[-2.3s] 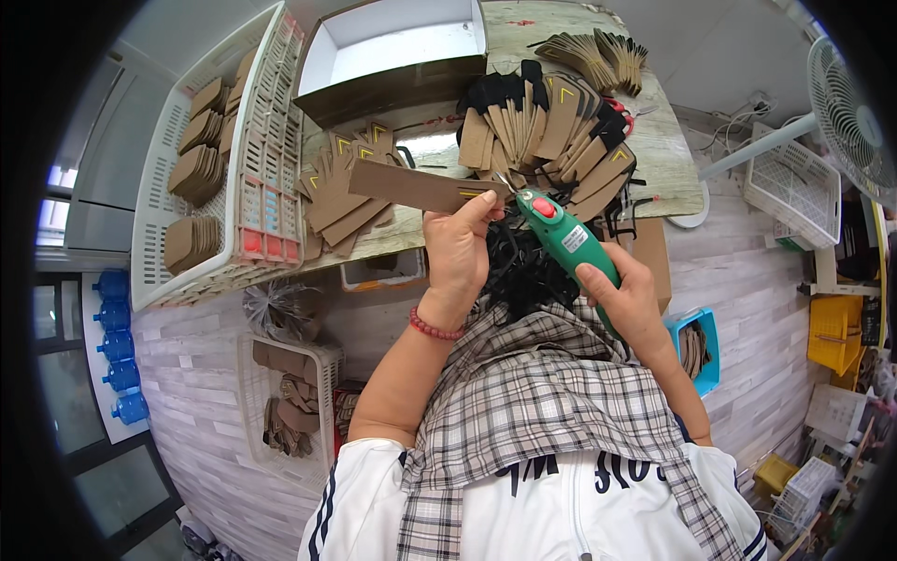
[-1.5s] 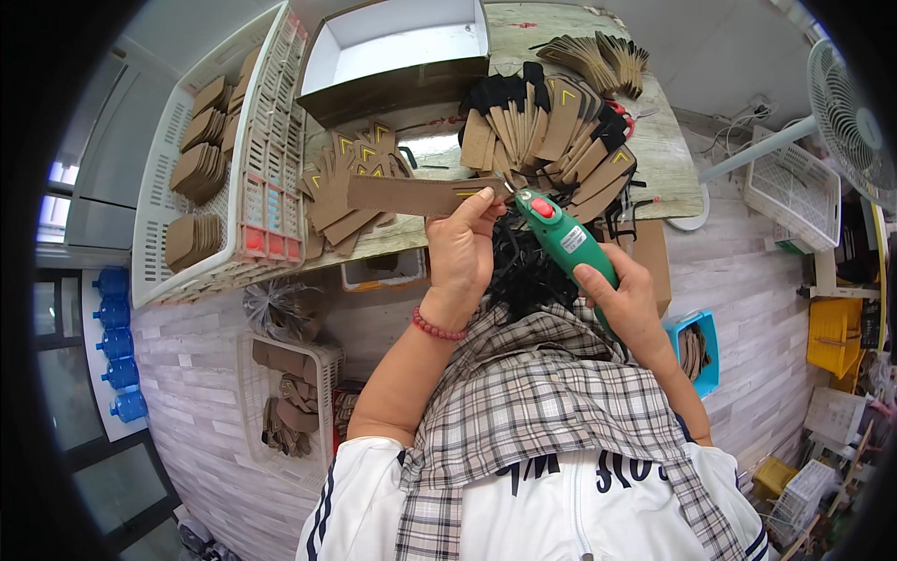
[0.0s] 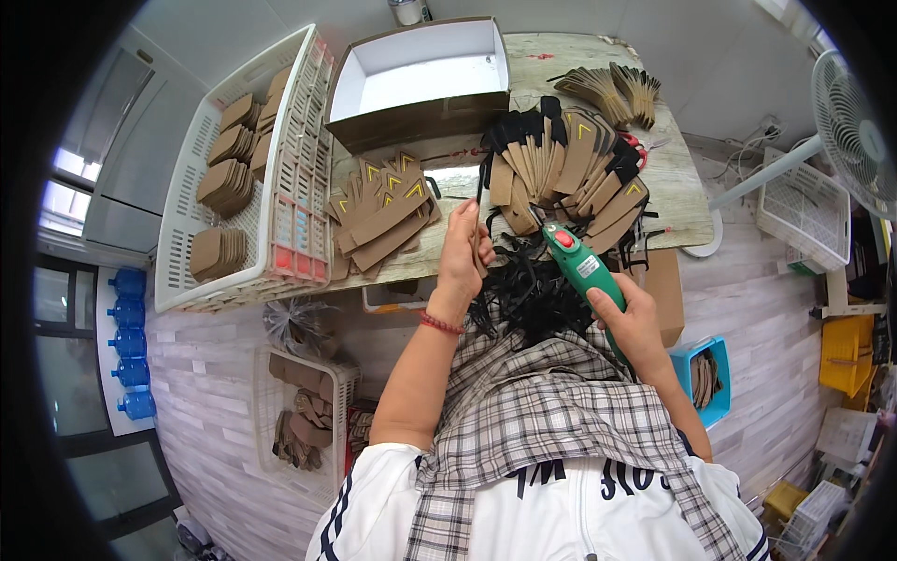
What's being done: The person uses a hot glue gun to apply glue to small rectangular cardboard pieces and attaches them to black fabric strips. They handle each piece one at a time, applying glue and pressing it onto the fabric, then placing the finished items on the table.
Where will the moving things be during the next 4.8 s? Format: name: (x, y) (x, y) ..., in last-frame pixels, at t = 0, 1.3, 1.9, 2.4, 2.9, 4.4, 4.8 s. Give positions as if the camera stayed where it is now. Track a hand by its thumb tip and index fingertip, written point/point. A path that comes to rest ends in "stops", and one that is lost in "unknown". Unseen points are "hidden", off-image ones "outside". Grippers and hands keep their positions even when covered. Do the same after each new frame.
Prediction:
green electric cutting tool: (584, 268) (589, 276) (596, 270) (598, 274) (602, 269) hidden (599, 284)
brown strip with yellow chevron: (479, 217) (534, 240) (547, 262) (526, 239) (532, 253) (491, 221) (485, 207)
left hand: (472, 212)/(477, 204) (514, 213)/(515, 208) (532, 233)/(537, 226) (518, 217)/(530, 217) (534, 234)/(537, 235) (522, 230)/(530, 228) (517, 231)/(520, 229)
right hand: (591, 293)/(593, 287) (595, 305)/(597, 293) (601, 299)/(603, 288) (604, 302)/(604, 289) (609, 298)/(607, 286) unknown

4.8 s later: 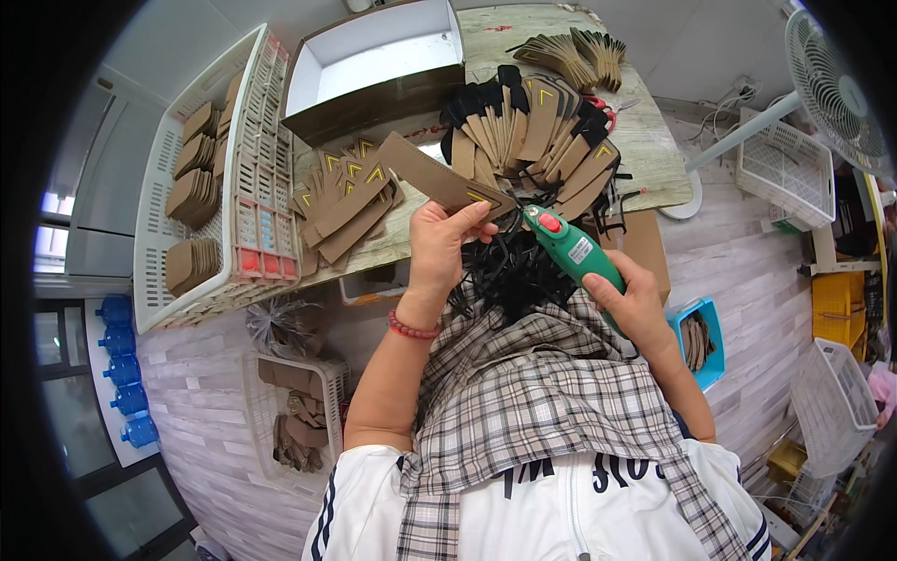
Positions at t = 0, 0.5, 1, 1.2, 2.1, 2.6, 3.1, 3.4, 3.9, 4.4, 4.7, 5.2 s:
green electric cutting tool: (573, 251) (568, 254) (583, 244) (592, 240) (598, 243) (603, 244) (598, 214) (589, 183) (609, 207) (601, 232) (594, 241) (583, 241)
brown strip with yellow chevron: (443, 181) (447, 180) (349, 187) stops
bunch of brown and black strips: (484, 128) (484, 128) (484, 128) (500, 119) (498, 129) (507, 124) (506, 122) (507, 126) (528, 132) (516, 159) (494, 147) (494, 147)
left hand: (481, 204)/(485, 202) (483, 212)/(486, 213) (439, 155)/(440, 161) (517, 109)/(486, 108) (501, 118)/(442, 122) (492, 121)/(454, 111) (482, 121)/(450, 107) (473, 118)/(438, 88) (489, 112)/(476, 92) (470, 155)/(448, 138) (507, 159)/(486, 138) (496, 159)/(487, 141)
right hand: (585, 279)/(588, 265) (581, 281)/(584, 263) (591, 266)/(592, 261) (598, 263)/(598, 259) (603, 265)/(602, 263) (608, 265)/(605, 262) (603, 234)/(600, 238) (593, 194)/(591, 210) (614, 220)/(609, 232) (604, 249)/(602, 251) (597, 260)/(598, 260) (587, 259)/(589, 261)

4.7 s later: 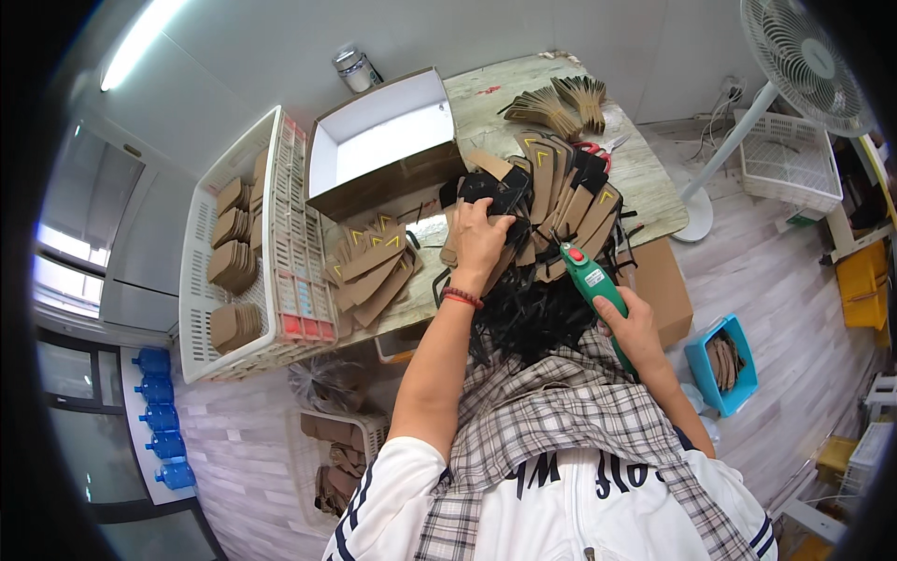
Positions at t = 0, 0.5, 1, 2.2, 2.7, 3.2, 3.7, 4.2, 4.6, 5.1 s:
green electric cutting tool: (594, 283) (584, 285) (573, 274) (583, 274) (578, 279) (577, 279) (582, 280) (574, 287) (584, 296) (639, 292)
brown strip with yellow chevron: hidden hidden (465, 219) (537, 263) (508, 257) (512, 267) (503, 269) (477, 272) (365, 275) (365, 275)
brown strip with yellow chevron: hidden hidden (493, 222) (493, 222) (493, 222) (493, 222) (493, 222) (493, 222) (493, 222) (454, 218)
left hand: (510, 218)/(489, 201) (501, 219)/(492, 203) (451, 190)/(449, 186) (510, 233)/(511, 234) (493, 232)/(495, 226) (505, 245)/(508, 239) (505, 249)/(508, 247) (481, 255)/(480, 256) (454, 215)/(442, 201) (423, 196)/(426, 192)
right hand: (598, 301)/(602, 300) (588, 302)/(593, 302) (578, 294)/(584, 290) (589, 297)/(591, 291) (586, 307)/(587, 295) (587, 304)/(587, 295) (593, 304)/(594, 294) (585, 312)/(586, 301) (587, 318)/(592, 307) (639, 315)/(642, 307)

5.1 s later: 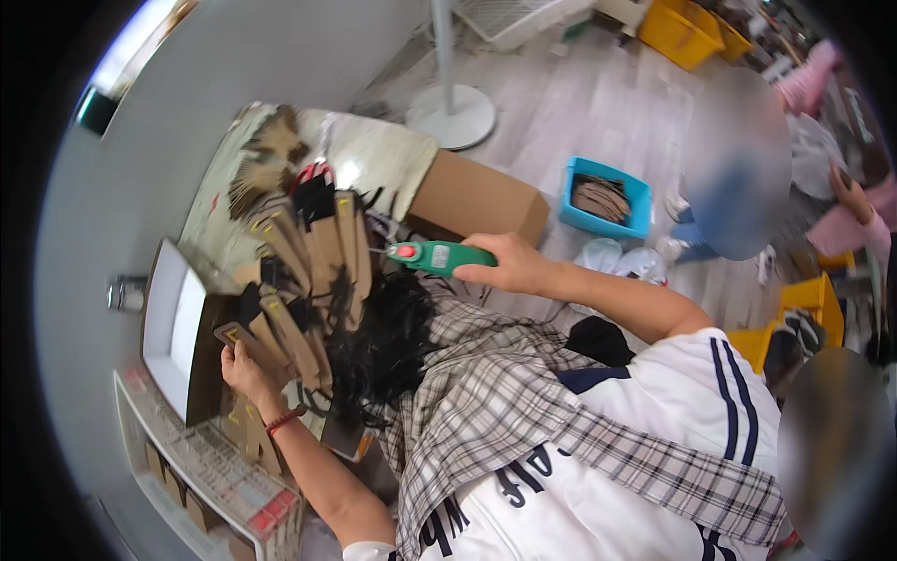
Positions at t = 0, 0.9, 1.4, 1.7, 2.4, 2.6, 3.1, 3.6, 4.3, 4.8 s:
green electric cutting tool: (443, 257) (383, 300) (382, 296) (384, 297) (384, 299) (386, 298) (390, 303) (393, 302) (357, 304) (366, 295)
brown strip with yellow chevron: (256, 353) (291, 357) (313, 359) (305, 373) (314, 361) (314, 364) (301, 373) (259, 438) stops
brown strip with yellow chevron: hidden hidden (242, 384) (242, 384) (242, 384) (242, 384) (242, 384) (242, 384) (246, 383) (281, 359)
left hand: (240, 341)/(240, 334) (296, 315)/(295, 314) (316, 315)/(317, 310) (312, 322)/(312, 314) (323, 322)/(326, 313) (323, 325)/(327, 318) (313, 337)/(315, 335) (263, 343)/(245, 339) (247, 333)/(244, 333) (280, 311)/(279, 311)
right hand: (458, 278)/(461, 262) (403, 319)/(406, 304) (401, 316)/(405, 301) (405, 317)/(409, 302) (407, 318)/(408, 303) (409, 316)/(409, 301) (412, 320)/(411, 303) (413, 317)/(415, 305) (377, 321)/(382, 307) (383, 313)/(390, 299)

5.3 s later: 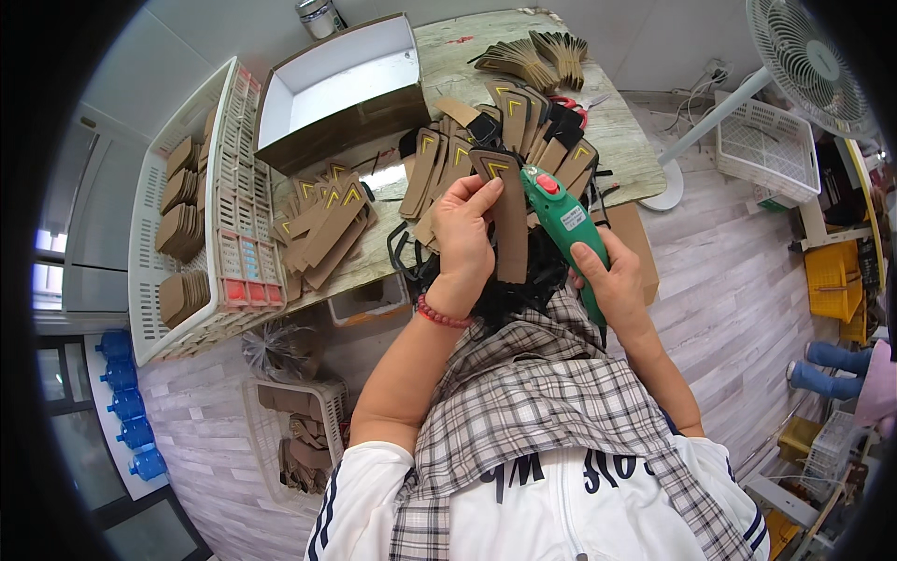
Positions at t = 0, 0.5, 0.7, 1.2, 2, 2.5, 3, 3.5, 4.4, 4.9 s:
green electric cutting tool: (565, 219) (564, 228) (564, 228) (565, 226) (548, 228) (553, 222) (563, 219) (564, 222) (564, 223) (545, 237)
brown strip with yellow chevron: (509, 216) (482, 196) (486, 208) (436, 208) (326, 220) stops
brown strip with yellow chevron: (419, 171) (419, 171) (419, 171) (419, 171) (409, 169) (484, 180) (509, 201) (483, 210) (478, 211) (426, 212)
left hand: (494, 179)/(493, 177) (479, 174)/(483, 168) (487, 181)/(491, 178) (437, 185)/(439, 184) (404, 146)/(398, 145) (457, 151)/(456, 151) (489, 171)/(488, 171) (477, 172)/(483, 170) (479, 189)/(479, 188) (426, 195)/(426, 190)
right hand: (572, 247)/(572, 242) (572, 256)/(570, 250) (572, 255)/(570, 249) (573, 254)/(571, 248) (560, 253)/(561, 249) (560, 249)/(560, 240) (572, 247)/(570, 241) (573, 249)/(571, 244) (574, 252)/(571, 244) (558, 264)/(557, 256)

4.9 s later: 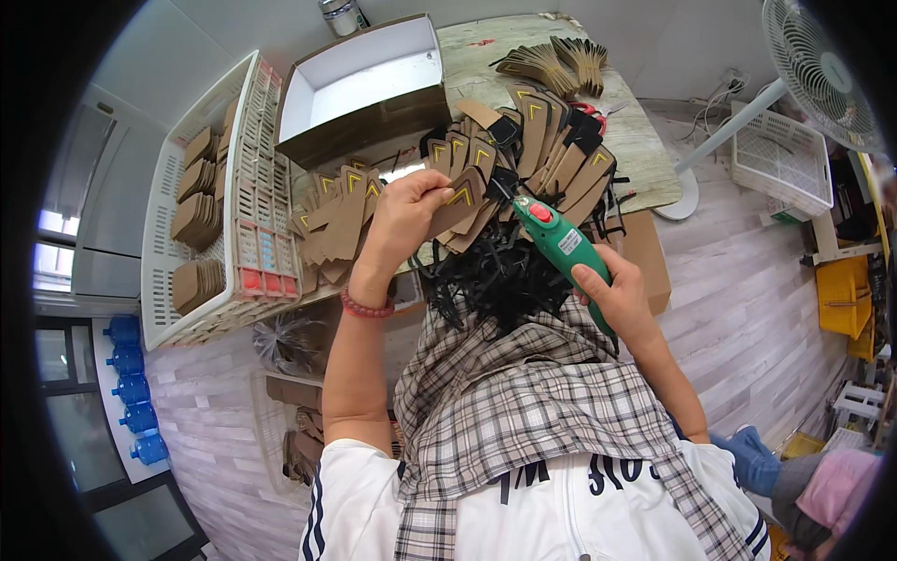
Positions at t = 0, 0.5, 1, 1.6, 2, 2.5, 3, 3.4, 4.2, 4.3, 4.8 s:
green electric cutting tool: (562, 240) (568, 242) (581, 239) (576, 231) (577, 228) (584, 225) (582, 232) (582, 231) (559, 252) (558, 257) (590, 254)
brown strip with yellow chevron: (447, 210) (473, 221) (371, 208) (374, 218) (374, 218) (374, 218) (374, 218) (374, 218) hidden hidden hidden
brown strip with yellow chevron: (481, 158) (481, 158) (481, 158) (478, 164) (525, 192) (539, 216) (506, 210) (507, 208) (327, 210) (336, 206) (336, 206)
left hand: (447, 194)/(446, 189) (477, 207)/(474, 203) (380, 177)/(376, 168) (474, 145)/(469, 140) (498, 156)/(496, 156) (519, 176)/(522, 173) (505, 176)/(512, 172) (508, 181)/(516, 180) (332, 162)/(334, 154) (364, 159)/(360, 147) (485, 188)/(467, 156)
right hand: (575, 267)/(573, 259) (579, 269)/(577, 263) (586, 265)/(585, 261) (581, 256)/(582, 253) (583, 254)/(583, 251) (591, 252)/(590, 249) (591, 258)/(589, 252) (591, 258)/(589, 254) (558, 286)/(568, 268) (563, 289)/(574, 269) (589, 281)/(599, 266)

